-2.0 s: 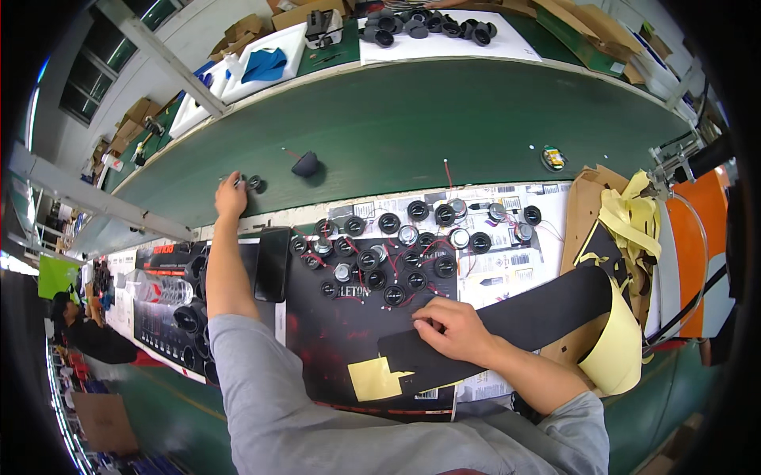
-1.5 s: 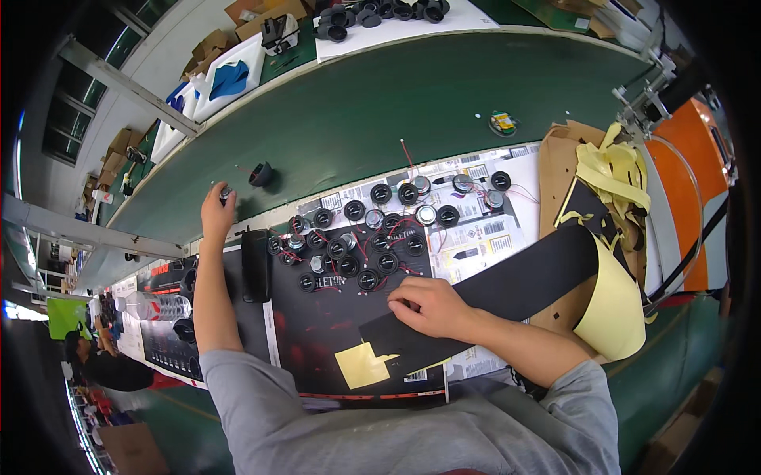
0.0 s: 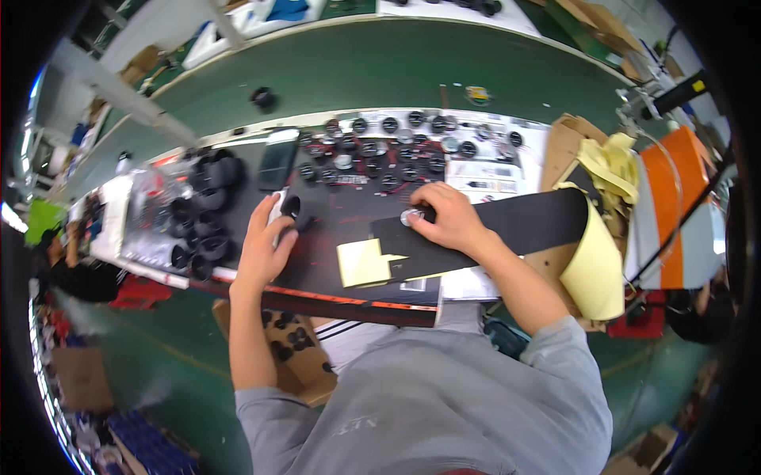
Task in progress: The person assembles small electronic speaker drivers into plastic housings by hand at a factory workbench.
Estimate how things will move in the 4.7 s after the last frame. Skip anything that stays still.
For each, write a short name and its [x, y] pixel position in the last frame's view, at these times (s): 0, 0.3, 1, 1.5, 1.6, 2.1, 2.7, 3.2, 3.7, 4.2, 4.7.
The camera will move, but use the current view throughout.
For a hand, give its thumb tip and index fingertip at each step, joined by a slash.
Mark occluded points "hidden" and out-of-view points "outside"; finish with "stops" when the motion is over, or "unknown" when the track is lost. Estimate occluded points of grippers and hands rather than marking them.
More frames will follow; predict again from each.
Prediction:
small wired speaker driver: [411, 217] [420, 221] [412, 215] [428, 205] [432, 197] [435, 181] [402, 201] [408, 197] [397, 184] [415, 185] [420, 186]
black plastic cup housing: [293, 213] [338, 210] [391, 232] [370, 194] [354, 186] [373, 184] [401, 198] [408, 192] [397, 184] [411, 185] [415, 187]
left hand: [293, 235]/[288, 220] [341, 236]/[328, 218] [389, 255]/[408, 218] [376, 212]/[384, 170] [345, 188]/[370, 160] [339, 163]/[385, 166] [391, 171]/[419, 181] [389, 166]/[419, 177] [404, 177]/[401, 163] [420, 182]/[416, 166] [423, 183]/[419, 169]
right hand: [413, 218]/[417, 204] [418, 225]/[418, 211] [415, 221]/[418, 200] [428, 211]/[427, 194] [434, 201]/[432, 185] [438, 189]/[434, 170] [414, 208]/[420, 197] [416, 201]/[420, 189] [415, 237]/[410, 233] [402, 266]/[386, 251] [405, 252]/[405, 246]

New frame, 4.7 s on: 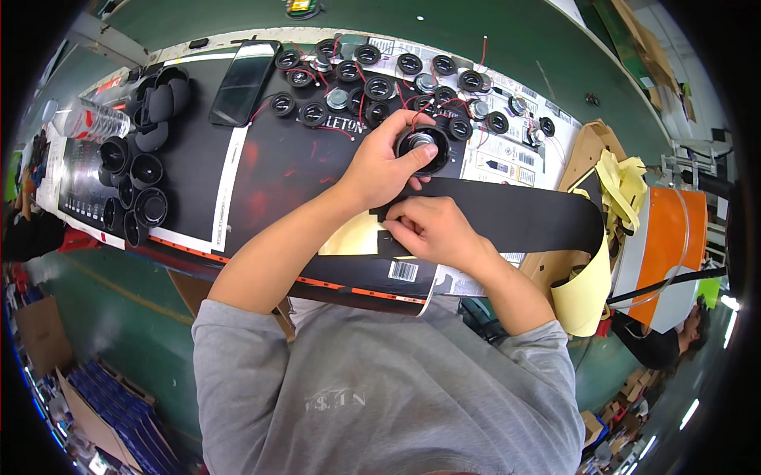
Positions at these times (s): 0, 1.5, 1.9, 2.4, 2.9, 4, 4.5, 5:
small wired speaker driver: [421, 144] [428, 150] hidden hidden hidden hidden [333, 7] outside
black plastic cup housing: [422, 150] [428, 154] [427, 153] [424, 149] [419, 153] [426, 135] [336, 7] outside
small wired speaker driver: [591, 100] [591, 100] [591, 100] [591, 100] [591, 100] [591, 100] [591, 100] [609, 58]
left hand: [437, 148]/[431, 126] [413, 149]/[416, 116] [423, 178]/[432, 159] [418, 181]/[435, 165] [418, 188]/[431, 182] [436, 136]/[465, 120] [362, 1]/outside [440, 1]/outside
right hand: [393, 227]/[394, 219] [457, 142]/[437, 132] [447, 157]/[423, 143] [447, 153]/[426, 149] [442, 159]/[429, 159] [466, 146]/[458, 124] [425, 159]/[423, 161] [435, 157]/[435, 156]

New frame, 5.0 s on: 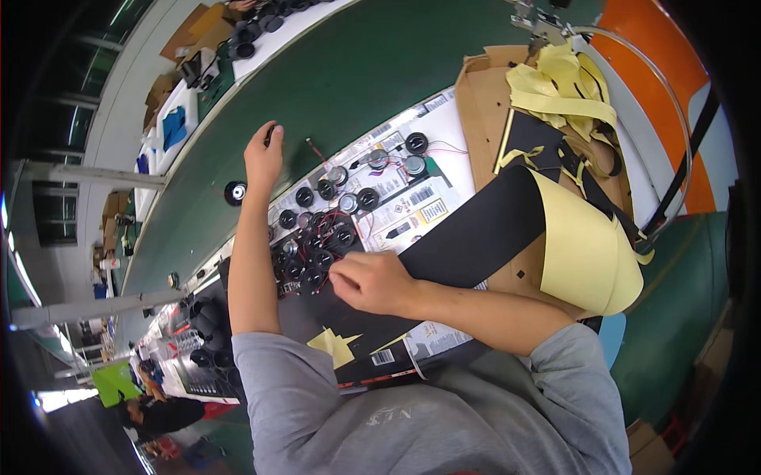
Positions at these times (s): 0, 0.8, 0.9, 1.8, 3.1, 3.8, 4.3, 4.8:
small wired speaker driver: [269, 137] [328, 336] [325, 341] [303, 286] [317, 302] [318, 297] [318, 297] [304, 305]
black plastic cup housing: hidden [232, 393] [227, 392] [296, 270] [312, 289] [323, 291] stops
left hand: [282, 132]/[268, 122] [253, 345]/[242, 337] [232, 365]/[214, 364] [282, 263]/[301, 243] [286, 275]/[322, 258] [306, 276]/[336, 257] [314, 274]/[339, 254] [301, 279]/[321, 247]
right hand: [336, 277]/[338, 275] [356, 317]/[352, 297] [355, 317]/[349, 298] [352, 251]/[342, 235] [344, 302]/[333, 282] [340, 298]/[347, 283] [338, 292]/[353, 280] [341, 267]/[343, 245]

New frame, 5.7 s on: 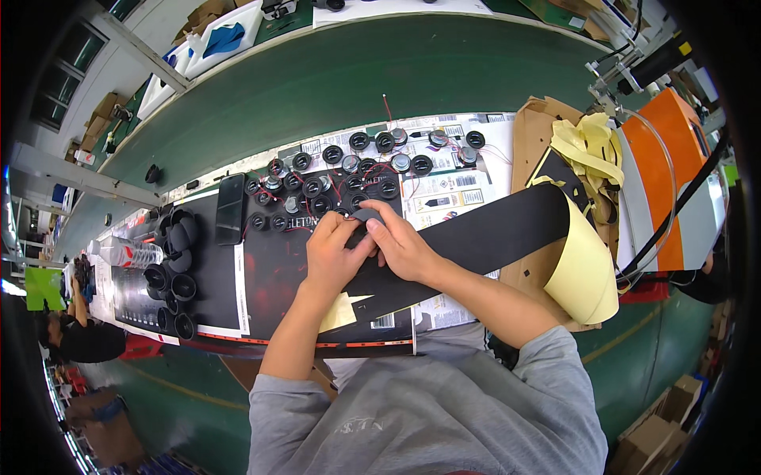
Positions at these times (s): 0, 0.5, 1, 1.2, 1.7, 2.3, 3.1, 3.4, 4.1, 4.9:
small wired speaker driver: hidden hidden hidden [356, 186] [374, 192] [382, 193] [358, 214] hidden hidden hidden
black plastic cup housing: [363, 222] [365, 216] [360, 214] [323, 206] [326, 218] [332, 219] [347, 220] [344, 178] [254, 120] [254, 120]
left hand: [371, 233]/[360, 221] [370, 225]/[360, 222] [377, 213]/[361, 186] [335, 193]/[333, 178] [356, 202]/[349, 189] [364, 204]/[356, 188] [355, 213]/[349, 191] [352, 177]/[344, 155] [335, 238]/[335, 227] [334, 307]/[334, 295]
right hand: [369, 224]/[363, 212] [372, 220]/[370, 201] [385, 210]/[380, 175] [379, 235]/[375, 230] [372, 293]/[354, 290] [363, 283]/[362, 278] [381, 223]/[392, 219] [362, 258]/[369, 252] [362, 255]/[368, 252] [368, 291]/[354, 285]

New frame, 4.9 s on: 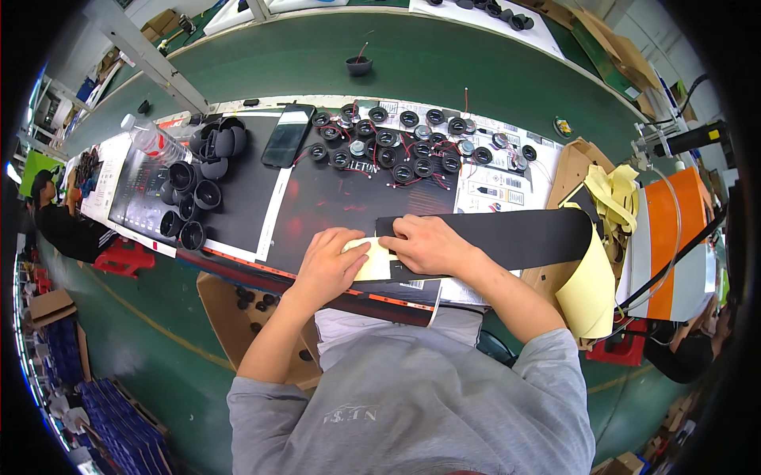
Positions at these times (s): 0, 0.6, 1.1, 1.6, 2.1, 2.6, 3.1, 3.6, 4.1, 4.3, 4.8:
small wired speaker driver: [501, 140] [501, 140] [494, 142] [481, 120] [393, 197] [396, 200] [401, 210] [402, 216] [415, 188] [459, 160] [423, 182]
black plastic cup housing: [191, 235] [191, 235] [191, 235] [191, 235] [191, 235] [191, 235] [191, 235] [193, 228] [358, 247] [435, 197] [416, 177]
left hand: [362, 259]/[368, 246] [357, 248]/[360, 238] [490, 142]/[490, 131] [480, 130]/[482, 115] [384, 189]/[386, 179] [386, 201]/[394, 186] [395, 196]/[403, 189] [204, 215]/[188, 212] [371, 243]/[370, 217] [438, 203]/[449, 176] [399, 164]/[419, 158]
right hand: [401, 253]/[390, 243] [393, 230]/[398, 225] [388, 228]/[391, 227] [388, 225]/[388, 224] [406, 203]/[403, 202] [402, 211]/[403, 207] [403, 219]/[405, 202] [404, 226]/[405, 211] [416, 198]/[420, 184] [455, 169]/[461, 156] [427, 197]/[432, 180]

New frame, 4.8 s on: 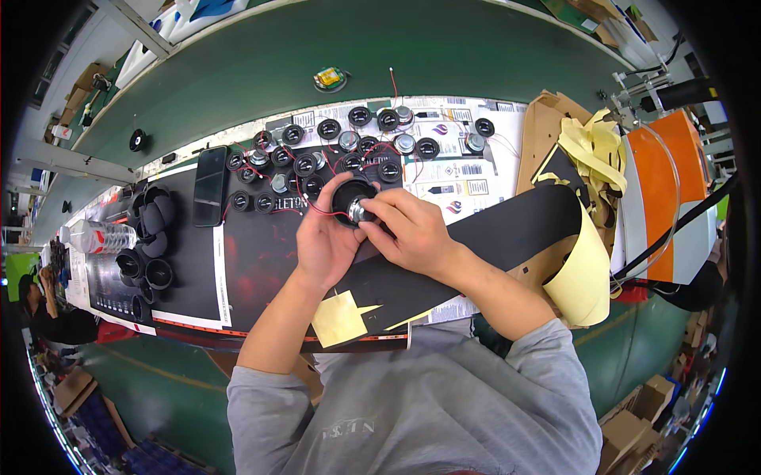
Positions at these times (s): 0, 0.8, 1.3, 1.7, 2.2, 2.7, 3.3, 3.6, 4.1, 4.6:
black plastic cup housing: [352, 201] [366, 209] [366, 209] [378, 197] [373, 206] [372, 212] [382, 222] [377, 225] [378, 215] [314, 80]
left hand: [326, 195]/[350, 176] [337, 200]/[359, 177] [334, 196]/[357, 177] [342, 198]/[343, 179] [370, 224]/[371, 208] [375, 224]/[373, 215] [370, 223]/[368, 202] [371, 232]/[372, 210] [363, 217]/[354, 186] [308, 76]/[301, 66]
right hand: [368, 225]/[369, 205] [369, 215]/[371, 205] [370, 216]/[370, 201] [370, 199]/[372, 177] [378, 201]/[359, 194] [376, 201]/[366, 194] [367, 231]/[376, 193] [362, 239]/[374, 199] [371, 223]/[374, 183] [347, 295]/[347, 264]

